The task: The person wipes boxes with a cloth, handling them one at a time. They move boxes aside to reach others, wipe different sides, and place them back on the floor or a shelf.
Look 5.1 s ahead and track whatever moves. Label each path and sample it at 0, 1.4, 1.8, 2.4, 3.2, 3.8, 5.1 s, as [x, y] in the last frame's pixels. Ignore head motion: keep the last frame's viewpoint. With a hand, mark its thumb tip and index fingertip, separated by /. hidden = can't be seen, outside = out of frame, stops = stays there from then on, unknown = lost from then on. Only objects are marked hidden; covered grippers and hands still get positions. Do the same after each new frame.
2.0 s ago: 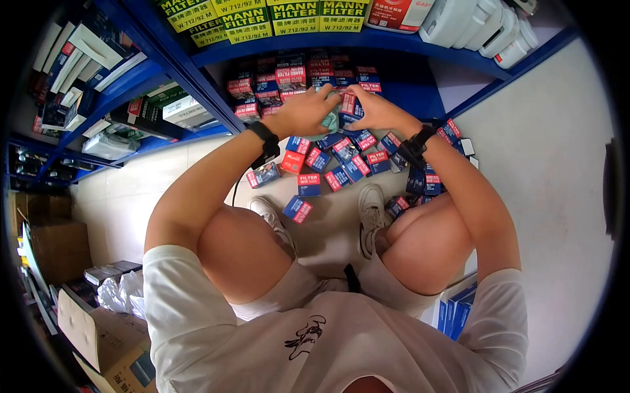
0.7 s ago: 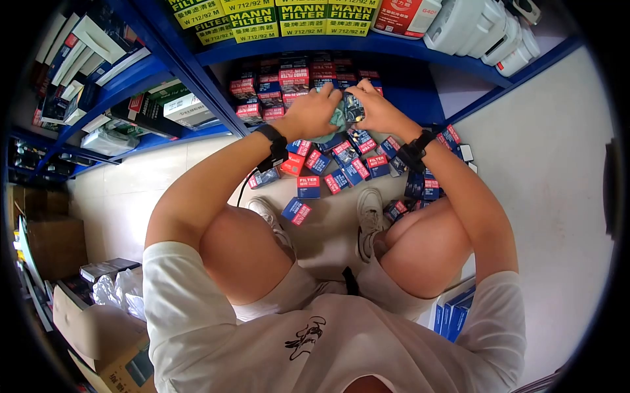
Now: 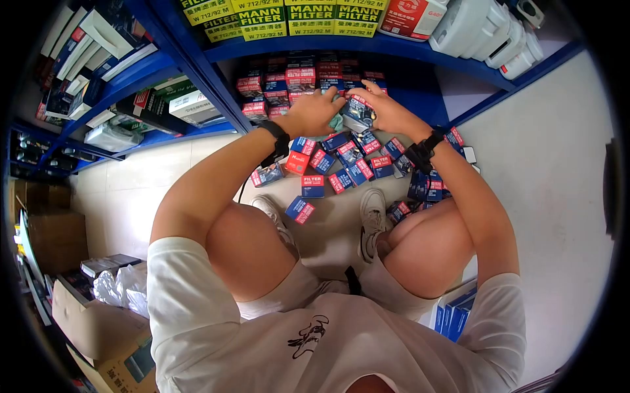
green cloth: [337, 122] [334, 110] [344, 114] [321, 111] [299, 124] [256, 122] [244, 139]
blue and red filter box: [357, 114] [355, 101] [361, 105] [352, 106] [324, 119] [289, 114] [250, 104]
left hand: [329, 126]/[341, 98] [326, 117]/[332, 88] [339, 122]/[347, 93] [317, 115]/[320, 87] [298, 127]/[303, 97] [256, 127]/[256, 97] [243, 146]/[242, 122]
right hand: [368, 127]/[349, 89] [363, 116]/[358, 81] [362, 124]/[355, 85] [362, 121]/[358, 84] [327, 126]/[323, 94] [298, 125]/[284, 95] [253, 114]/[259, 85]

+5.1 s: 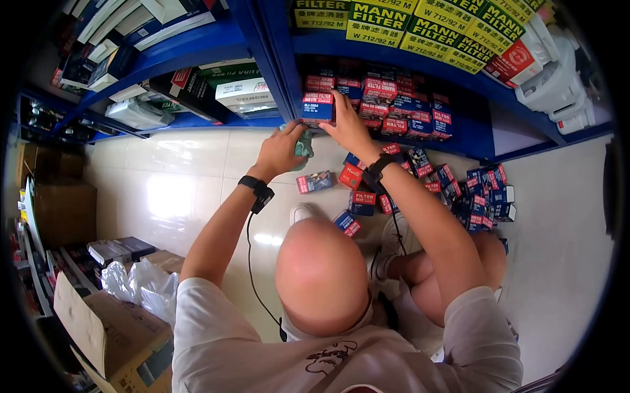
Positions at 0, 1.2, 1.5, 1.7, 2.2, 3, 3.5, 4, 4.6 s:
blue and red filter box: [317, 107] [318, 101] [319, 97] stops
left hand: [302, 153]/[305, 126] [310, 151]/[306, 115] [311, 150]/[308, 110] [312, 150]/[308, 109] [312, 150]/[303, 107] [313, 150]/[304, 106] [315, 155]/[308, 110] [315, 146]/[306, 108] [314, 147]/[315, 114]
right hand: [321, 120]/[333, 88] [324, 120]/[323, 118] [325, 123]/[320, 110] [326, 126]/[320, 108] [328, 128]/[322, 108] [329, 125]/[328, 107] [326, 133]/[323, 112] [326, 129]/[322, 107] [323, 135]/[320, 113]

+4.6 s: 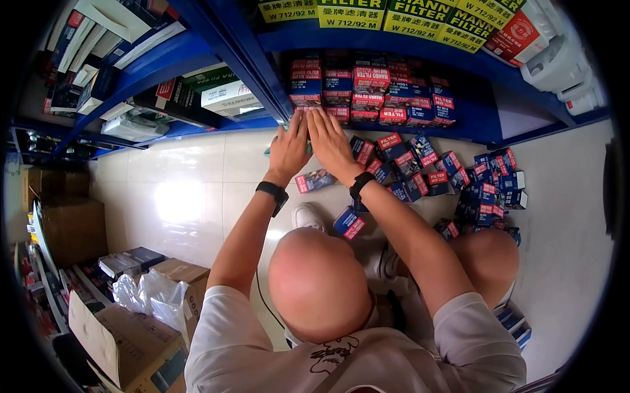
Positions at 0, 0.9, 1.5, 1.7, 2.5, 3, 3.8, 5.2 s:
green cloth: [308, 147] [309, 139] [311, 139] [311, 134] [337, 139] [392, 139] [456, 157] [423, 152]
blue and red filter box: hidden hidden hidden hidden hidden hidden [495, 180] [477, 183]
left hand: [308, 146]/[305, 110] [309, 138]/[308, 105] [309, 140]/[306, 105] [312, 135]/[307, 99] [332, 152]/[341, 118] [383, 150]/[402, 120] [446, 165]/[465, 143] [416, 159]/[430, 135]
right hand: [316, 133]/[310, 110] [315, 125]/[313, 104] [322, 127]/[315, 105] [325, 127]/[314, 104] [370, 132]/[367, 128] [423, 146]/[419, 143] [479, 178]/[480, 176] [476, 194]/[485, 190]

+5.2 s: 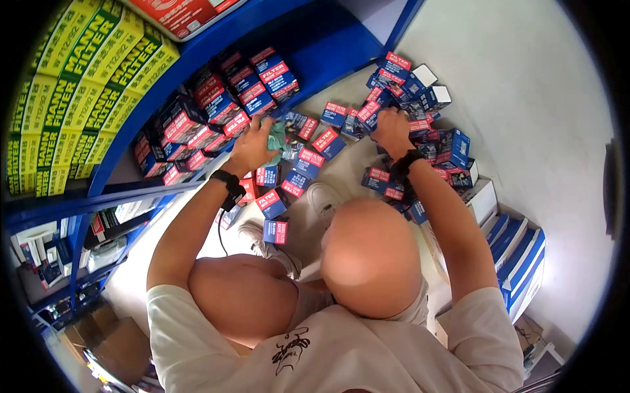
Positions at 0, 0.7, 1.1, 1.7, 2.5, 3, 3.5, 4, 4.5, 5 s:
green cloth: [277, 138] [249, 153] [258, 145] [279, 132] [299, 130] [298, 130] [279, 127] [264, 131] [230, 143] [207, 167]
blue and red filter box: [370, 115] [288, 121] [288, 121] [304, 124] [304, 124] [304, 124] [304, 124] [304, 124] hidden hidden
blue and red filter box: hidden [387, 120] [387, 120] [387, 120] [387, 118] [382, 120] [381, 119] [372, 105] [286, 101] [235, 159]
left hand: [275, 149]/[271, 118] [248, 161]/[239, 134] [259, 154]/[251, 125] [278, 141]/[271, 111] [297, 140]/[297, 109] [295, 141]/[293, 110] [280, 136]/[274, 107] [265, 143]/[257, 112] [233, 152]/[218, 125] [210, 175]/[194, 151]
right hand: [375, 127]/[384, 117] [296, 136]/[290, 134] [290, 139]/[287, 137] [342, 121]/[345, 114] [384, 123]/[395, 123] [374, 130]/[397, 121] [369, 130]/[392, 123] [367, 117]/[382, 110] [294, 115]/[306, 100] [242, 175]/[250, 149]

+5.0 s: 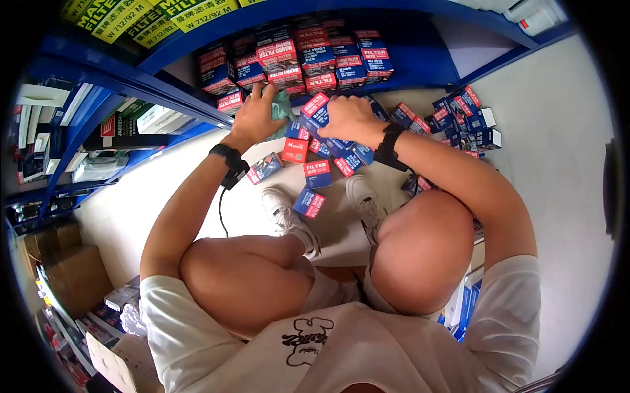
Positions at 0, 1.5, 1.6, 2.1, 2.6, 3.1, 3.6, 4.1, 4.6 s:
green cloth: [282, 108] [357, 95] [370, 91] [396, 95] [388, 101] [386, 103] [371, 102] [343, 94] [307, 121]
blue and red filter box: [316, 113] [345, 131] [347, 131] [355, 127] stops
blue and red filter box: [440, 119] [440, 119] [440, 119] [440, 119] [439, 116] [435, 116] [434, 118] [430, 100] [384, 86]
left hand: [281, 117]/[275, 86] [351, 108]/[358, 75] [364, 105]/[373, 73] [390, 106]/[401, 77] [382, 112]/[391, 84] [379, 112]/[388, 86] [367, 114]/[373, 84] [339, 108]/[345, 65] [297, 134]/[315, 93]
right hand: [323, 130]/[338, 109] [366, 122]/[365, 120] [380, 119]/[379, 118] [428, 108]/[428, 108] [433, 119]/[433, 113] [426, 119]/[426, 115] [431, 118]/[432, 116] [438, 100]/[433, 88] [393, 94]/[380, 64]

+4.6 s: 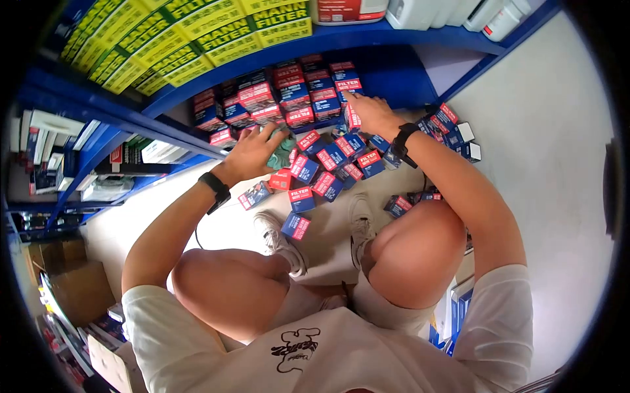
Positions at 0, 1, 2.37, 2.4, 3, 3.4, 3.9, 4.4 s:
green cloth: [282, 154] [286, 128] [271, 130] [272, 130] [260, 140] [258, 142] [263, 141] [269, 144]
blue and red filter box: [353, 116] [306, 115] [286, 120] [286, 121] [275, 129] [273, 132] [278, 136] [282, 136]
left hand: [274, 165]/[287, 129] [281, 138]/[274, 104] [268, 139]/[261, 108] [268, 140]/[261, 109] [258, 149]/[248, 118] [255, 151]/[246, 119] [261, 150]/[253, 118] [266, 155]/[259, 121]
right hand: [362, 122]/[349, 95] [312, 137]/[295, 96] [287, 145]/[277, 103] [288, 145]/[278, 103] [278, 147]/[263, 110] [278, 151]/[264, 117] [284, 155]/[273, 120] [290, 155]/[277, 120]

